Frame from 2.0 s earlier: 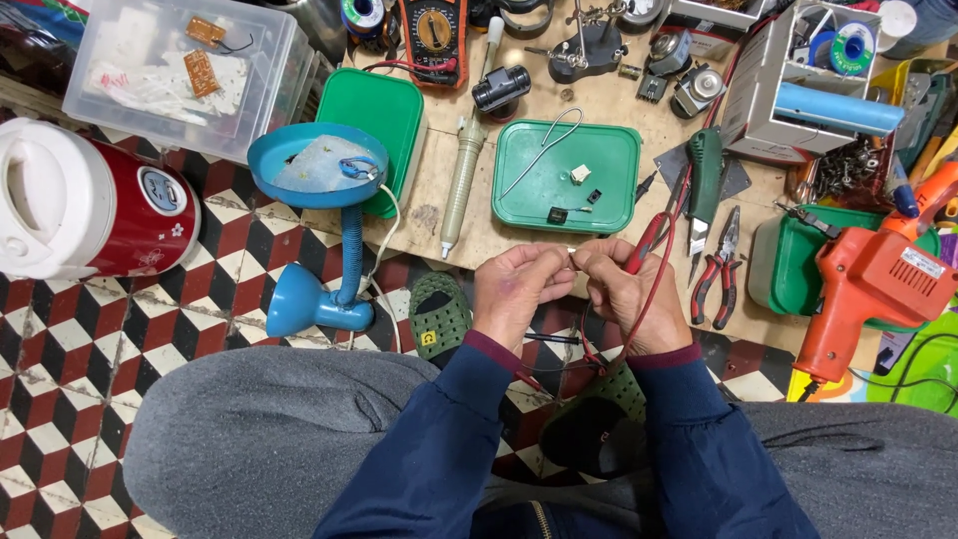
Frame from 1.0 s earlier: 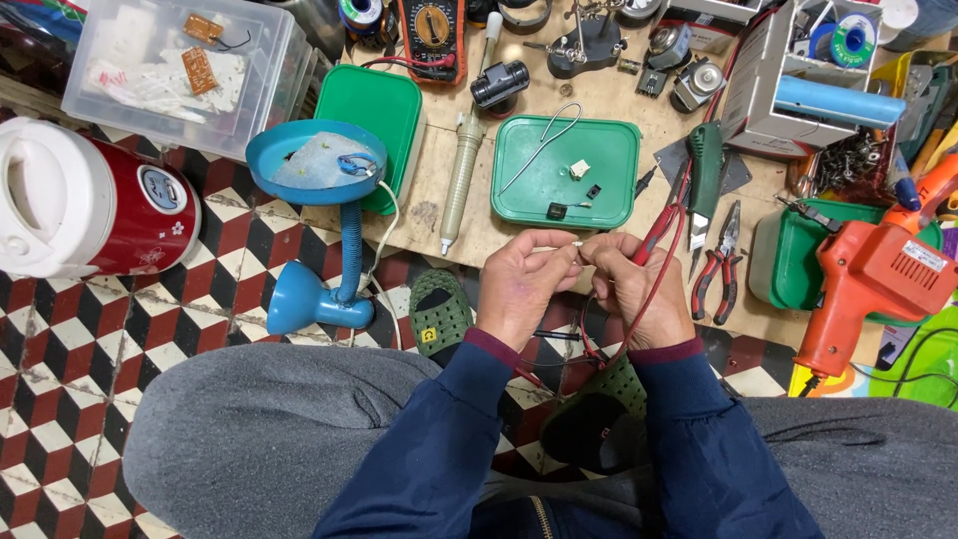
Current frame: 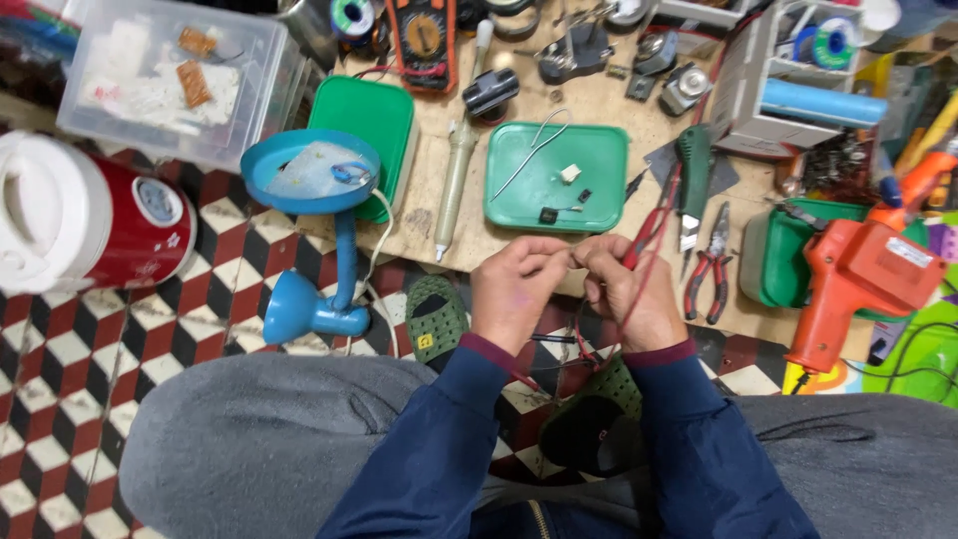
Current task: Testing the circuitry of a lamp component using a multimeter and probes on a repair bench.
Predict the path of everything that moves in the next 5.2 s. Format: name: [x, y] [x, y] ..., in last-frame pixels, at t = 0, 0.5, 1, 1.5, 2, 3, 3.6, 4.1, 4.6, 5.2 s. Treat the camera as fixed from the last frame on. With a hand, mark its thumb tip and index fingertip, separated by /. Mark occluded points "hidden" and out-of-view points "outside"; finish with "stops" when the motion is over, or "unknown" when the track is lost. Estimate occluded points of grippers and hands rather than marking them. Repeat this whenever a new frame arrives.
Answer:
tiny white and metal component: [570, 250] [574, 246] [568, 256] [578, 263] [586, 267] [592, 275] stops
red multimeter probe: [644, 238] [673, 267] stops
left hand: [565, 262]/[566, 247] [564, 255]/[563, 246] [559, 259]/[555, 257] [568, 266]/[564, 264] [577, 272]/[573, 269] [584, 280]/[583, 279] [588, 277]/[588, 274] [586, 278]/[586, 277] stops
right hand: [586, 257]/[577, 248] outside/[922, 336] [859, 314]/[925, 317] [850, 287]/[924, 306] [848, 292]/[925, 302] [841, 299]/[926, 300] [843, 300]/[925, 304] [844, 288]/[926, 298] [840, 293]/[908, 298] [837, 295]/[905, 295]

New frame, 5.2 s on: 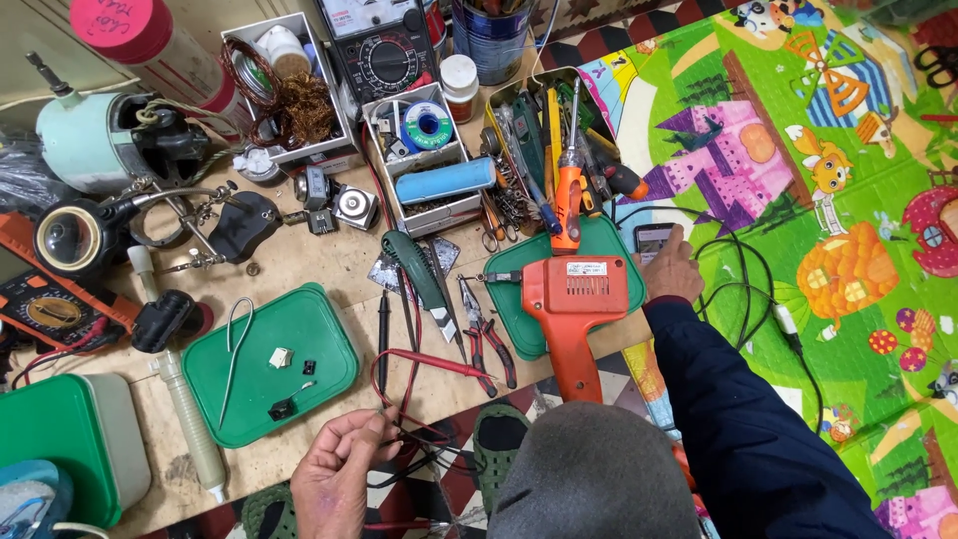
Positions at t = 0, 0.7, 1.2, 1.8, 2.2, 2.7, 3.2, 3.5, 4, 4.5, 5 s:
tiny white and metal component: [385, 410] [385, 409] [384, 410] [385, 410] [385, 408] [387, 406] [345, 451] [309, 490] [320, 469] [330, 463] [343, 452]
left hand: [372, 425]/[378, 420] [376, 425]/[381, 418] [378, 424]/[382, 417] [377, 424]/[383, 417] [379, 423]/[385, 416] [377, 421]/[384, 409] [345, 453]/[357, 430] [306, 498]/[315, 469] [323, 487]/[329, 461] [332, 478]/[338, 455] [342, 475]/[346, 449]
right hand: [636, 256]/[677, 230] [635, 256]/[677, 233] [637, 255]/[681, 231] [637, 264]/[689, 238] [633, 292]/[684, 271] [689, 336]/[711, 320] [493, 498]/[481, 449] [311, 527]/[300, 507] [327, 478]/[321, 466] [336, 461]/[332, 463] [349, 450]/[350, 451]

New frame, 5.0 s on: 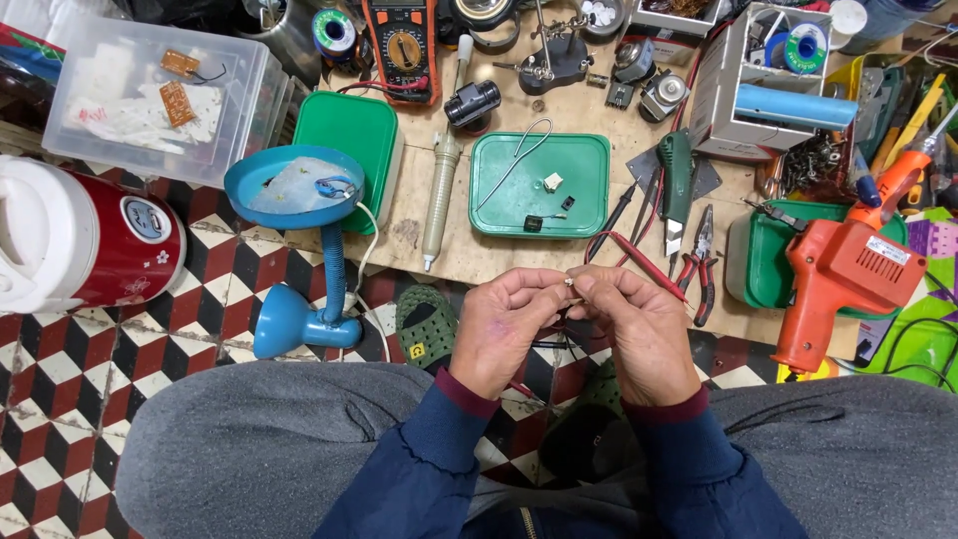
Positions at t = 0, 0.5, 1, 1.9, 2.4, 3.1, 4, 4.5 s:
left hand: [564, 296]/[563, 281] [557, 288]/[556, 282] [541, 283]/[544, 278] [571, 296]/[570, 287] stops

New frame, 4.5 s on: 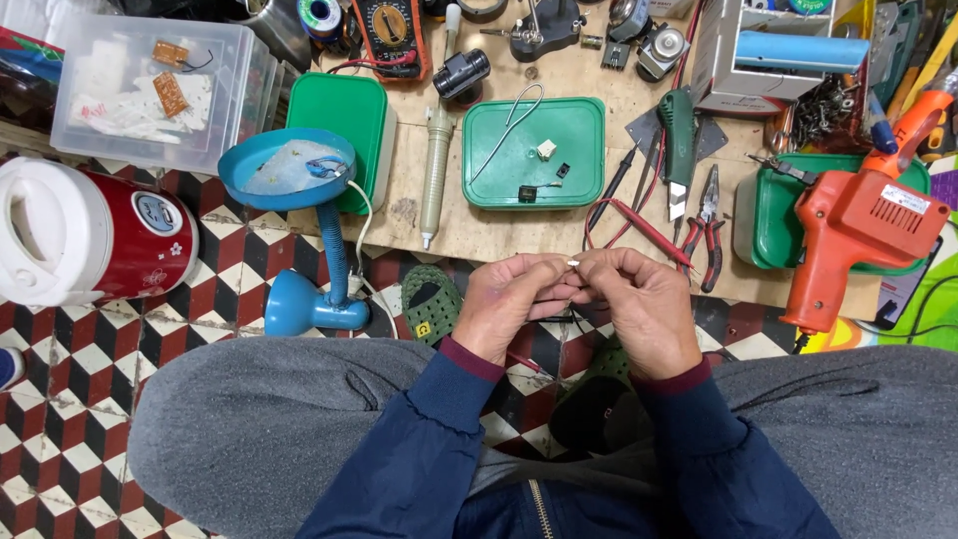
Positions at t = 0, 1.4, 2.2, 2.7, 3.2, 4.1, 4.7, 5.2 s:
tiny white and metal component: [573, 264] [565, 254] [514, 261] [521, 253] [529, 254] [528, 257] [539, 253] [582, 247]
left hand: [563, 268]/[568, 265] [552, 259]/[564, 256] [501, 264]/[508, 265] [509, 258]/[514, 258] [519, 254]/[525, 261] [517, 258]/[523, 260] [528, 254]/[534, 260] [576, 250]/[574, 250]
right hand: [584, 263]/[576, 264] outside [857, 264]/[936, 262] [866, 247]/[943, 234] [863, 242]/[932, 236] [861, 248]/[935, 235] [883, 253]/outside [930, 355]/[951, 320]

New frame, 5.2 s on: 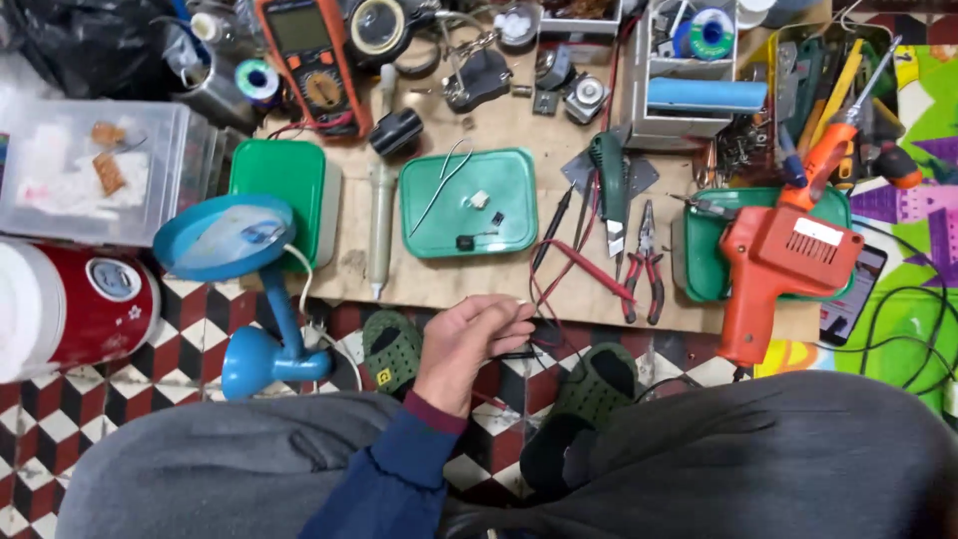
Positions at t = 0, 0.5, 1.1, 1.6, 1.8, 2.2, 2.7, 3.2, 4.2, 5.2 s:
tiny white and metal component: [522, 302] [471, 313] [484, 308] [490, 303] stops
left hand: [514, 308]/[517, 304] [461, 326]/[466, 315] [475, 318]/[482, 311] [481, 309]/[488, 307] [481, 310]/[489, 307] [479, 314]/[489, 307] [480, 315]/[489, 307] [480, 310]/[490, 308] [488, 312]/[497, 305] [484, 314]/[492, 312]
right hand: [854, 404]/[870, 368] [487, 318]/[482, 317] [496, 309]/[493, 309] [500, 310]/[498, 301] [502, 308]/[499, 299] [503, 308]/[499, 301] [502, 306]/[499, 302] [505, 305]/[503, 304] [511, 307]/[508, 309] [502, 311]/[498, 307]

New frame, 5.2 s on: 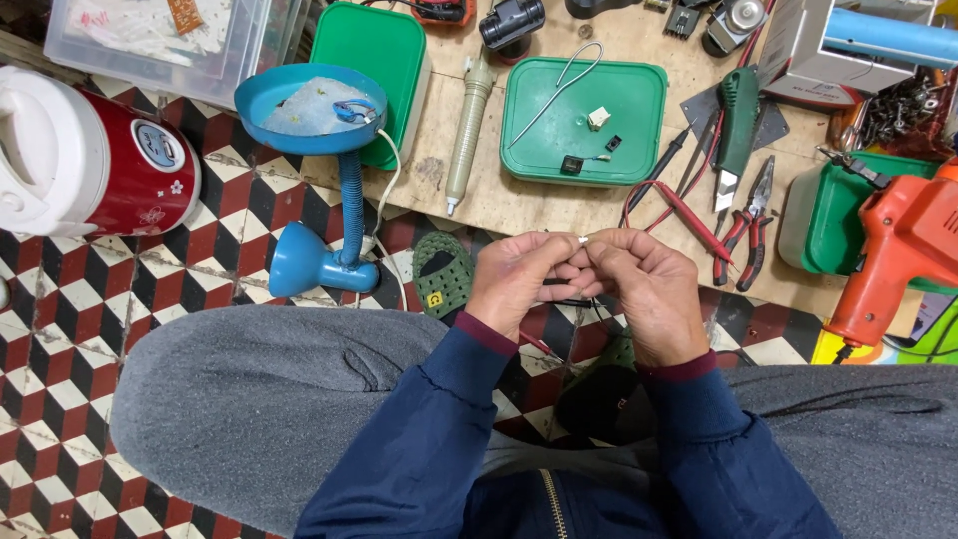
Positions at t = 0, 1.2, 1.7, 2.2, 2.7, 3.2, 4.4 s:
black square switch housing with lead: [572, 165] [572, 165] [558, 166] [542, 154] [536, 154] [576, 185] hidden
left hand: [574, 248]/[576, 249] [570, 199]/[559, 148] [563, 185]/[563, 162] [557, 173]/[552, 152] [549, 161]/[543, 155] [580, 196]/[571, 181] [621, 229]/[633, 221]
right hand: [595, 248]/[588, 243] [627, 210]/[624, 217] [617, 177]/[614, 181] [591, 149]/[588, 154] [617, 148]/[616, 151] [631, 200]/[620, 204] [643, 227]/[633, 224]

